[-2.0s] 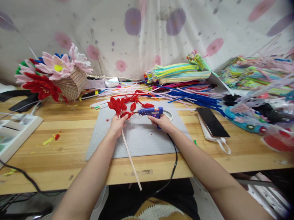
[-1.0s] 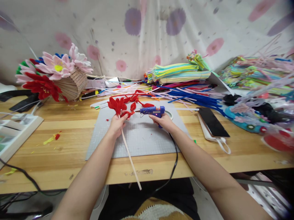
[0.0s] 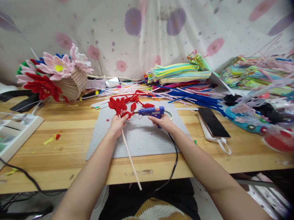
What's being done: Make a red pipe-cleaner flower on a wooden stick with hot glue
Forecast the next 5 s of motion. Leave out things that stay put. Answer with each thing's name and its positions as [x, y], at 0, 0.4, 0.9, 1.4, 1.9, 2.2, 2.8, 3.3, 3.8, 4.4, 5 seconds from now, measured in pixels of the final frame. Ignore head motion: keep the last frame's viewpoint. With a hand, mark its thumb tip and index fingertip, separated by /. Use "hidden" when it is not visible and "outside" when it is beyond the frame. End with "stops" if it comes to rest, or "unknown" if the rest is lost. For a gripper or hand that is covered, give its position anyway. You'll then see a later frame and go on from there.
blue hot glue gun: [154, 112] [153, 112] [156, 111] [167, 108] [178, 106] stops
red pipe-cleaner petal: [127, 114] [127, 114] [127, 114] [128, 115] [129, 115] [127, 113] [127, 112] [150, 112] [151, 111] [149, 111] [146, 107]
left hand: [110, 114]/[108, 111] [110, 114]/[108, 112] [110, 114]/[109, 112] [111, 114]/[110, 112] [111, 114]/[109, 112] [109, 113]/[107, 111] [108, 112]/[107, 111] [96, 104]/[101, 111] [97, 106]/[102, 110] [95, 107]/[104, 105] [104, 110]/[110, 109]
right hand: [128, 115]/[132, 120] [128, 114]/[133, 120] [129, 114]/[134, 119] [139, 110]/[140, 110] [151, 108]/[155, 108] [155, 117]/[163, 119] [106, 112]/[109, 112] [127, 108]/[130, 108] [127, 110]/[133, 110] [126, 111]/[131, 109] [129, 108]/[127, 109]

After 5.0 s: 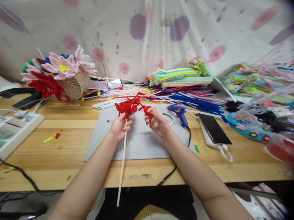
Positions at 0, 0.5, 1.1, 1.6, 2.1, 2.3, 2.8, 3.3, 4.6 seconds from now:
red pipe-cleaner flower on wooden stick: [126, 113] [129, 114] [131, 114] [132, 115] [132, 114] [132, 114] [134, 113] [133, 108] [134, 115]
red pipe-cleaner petal: [147, 111] [142, 111] [140, 113] [138, 114] [138, 113] [139, 111] hidden hidden hidden
left hand: [105, 112]/[111, 111] [104, 107]/[112, 115] [106, 108]/[115, 117] [109, 110]/[115, 120] [113, 114]/[116, 121] [113, 116]/[115, 120] [114, 116]/[116, 118] [115, 112]/[112, 116] [110, 119]/[106, 120]
right hand: [130, 110]/[129, 111] [121, 110]/[124, 112] [117, 113]/[118, 114] [116, 114]/[116, 114] [116, 114]/[115, 114] [117, 111]/[118, 113] [119, 106]/[120, 110] [118, 112]/[122, 108] [112, 123]/[112, 116]

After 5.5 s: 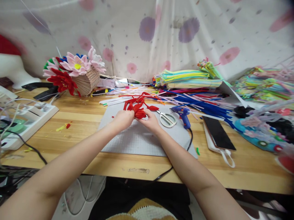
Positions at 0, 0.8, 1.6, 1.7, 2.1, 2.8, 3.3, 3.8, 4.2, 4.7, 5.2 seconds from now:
red pipe-cleaner flower on wooden stick: [137, 113] [135, 113] [133, 114] [129, 112] [126, 112] [126, 112] [126, 113] [127, 112] [127, 120] [127, 124] [122, 109]
left hand: [112, 115]/[110, 116] [111, 115]/[111, 115] [109, 115]/[111, 116] [106, 113]/[107, 115] [100, 113]/[101, 115] [101, 111]/[103, 109] [101, 113]/[101, 113] [101, 113]/[103, 113] [101, 119]/[104, 121] [102, 124]/[100, 124] [103, 112]/[102, 115]
right hand: [115, 117]/[116, 113] [114, 119]/[115, 113] [112, 122]/[115, 111] [113, 121]/[116, 110] [113, 119]/[112, 119] [115, 118]/[112, 122] [112, 122]/[114, 124] [114, 121]/[115, 124] [121, 111]/[118, 117] [112, 121]/[111, 118] [119, 114]/[119, 114]

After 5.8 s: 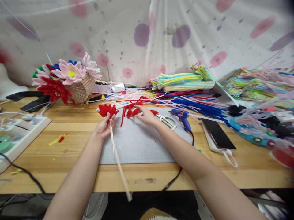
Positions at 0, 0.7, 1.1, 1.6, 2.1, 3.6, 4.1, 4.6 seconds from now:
red pipe-cleaner flower on wooden stick: [108, 115] [107, 114] [109, 117] [114, 115] [125, 118] [135, 126] [133, 123] [131, 120]
red pipe-cleaner petal: [136, 112] [131, 118] [131, 118] [131, 118] hidden hidden hidden hidden
red pipe-cleaner petal: [130, 113] [126, 120] [126, 120] [126, 120] hidden hidden hidden hidden
red pipe-cleaner petal: [139, 103] [138, 102] [139, 105] [147, 114] [144, 122] hidden hidden hidden
left hand: [88, 113]/[93, 114] [87, 112]/[92, 112] [89, 114]/[94, 115] [93, 115]/[99, 117] [106, 116]/[110, 120] [114, 128]/[116, 121] unknown
right hand: [115, 115]/[112, 107] [119, 104]/[121, 104] [120, 104]/[120, 105] [129, 120]/[130, 118] [125, 126]/[125, 126] [125, 125]/[124, 122] [124, 126]/[126, 123] [121, 129]/[119, 131]

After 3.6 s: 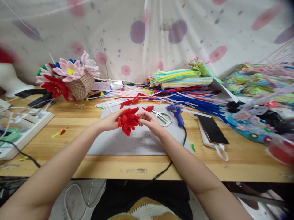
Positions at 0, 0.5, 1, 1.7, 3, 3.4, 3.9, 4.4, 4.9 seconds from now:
red pipe-cleaner flower on wooden stick: [127, 120] [125, 117] [124, 114] [126, 112] [126, 118] [125, 119] [124, 116] stops
right hand: [117, 118]/[117, 116] [115, 119]/[118, 117] [113, 123]/[112, 125] [114, 122]/[112, 125] [123, 110]/[125, 115] [118, 114]/[115, 106] [111, 127]/[114, 102] [115, 117]/[112, 104] [118, 112]/[110, 103]

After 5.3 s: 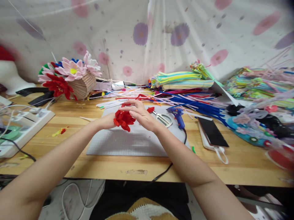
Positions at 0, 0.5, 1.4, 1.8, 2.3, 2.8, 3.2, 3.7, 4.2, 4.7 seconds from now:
red pipe-cleaner flower on wooden stick: [123, 119] [121, 115] [127, 111] [121, 105] [129, 107] [132, 112] [128, 112] [120, 110] [111, 105] [121, 109]
blue hot glue gun: [177, 113] [177, 113] [177, 113] [177, 113] [177, 113] [177, 113] [177, 113] [177, 113] [176, 114] [160, 113]
red pipe-cleaner petal: hidden hidden hidden [139, 119] [144, 110] [141, 111] [137, 114] [129, 112] [122, 108] [129, 114]
left hand: [108, 122]/[111, 120] [105, 120]/[109, 113] [107, 110]/[104, 114] [101, 100]/[103, 110] [109, 102]/[111, 110] [120, 115]/[119, 116] [116, 110]/[114, 113] [109, 107]/[108, 108] [106, 106]/[100, 105] [112, 111]/[107, 111]
right hand: [108, 111]/[97, 110] [108, 119]/[112, 110] [113, 109]/[115, 109] [118, 115]/[121, 114] [125, 112]/[126, 112] [121, 114]/[122, 113] [120, 115]/[120, 114] [132, 119]/[130, 118] [151, 118]/[155, 118] [137, 113]/[136, 118]

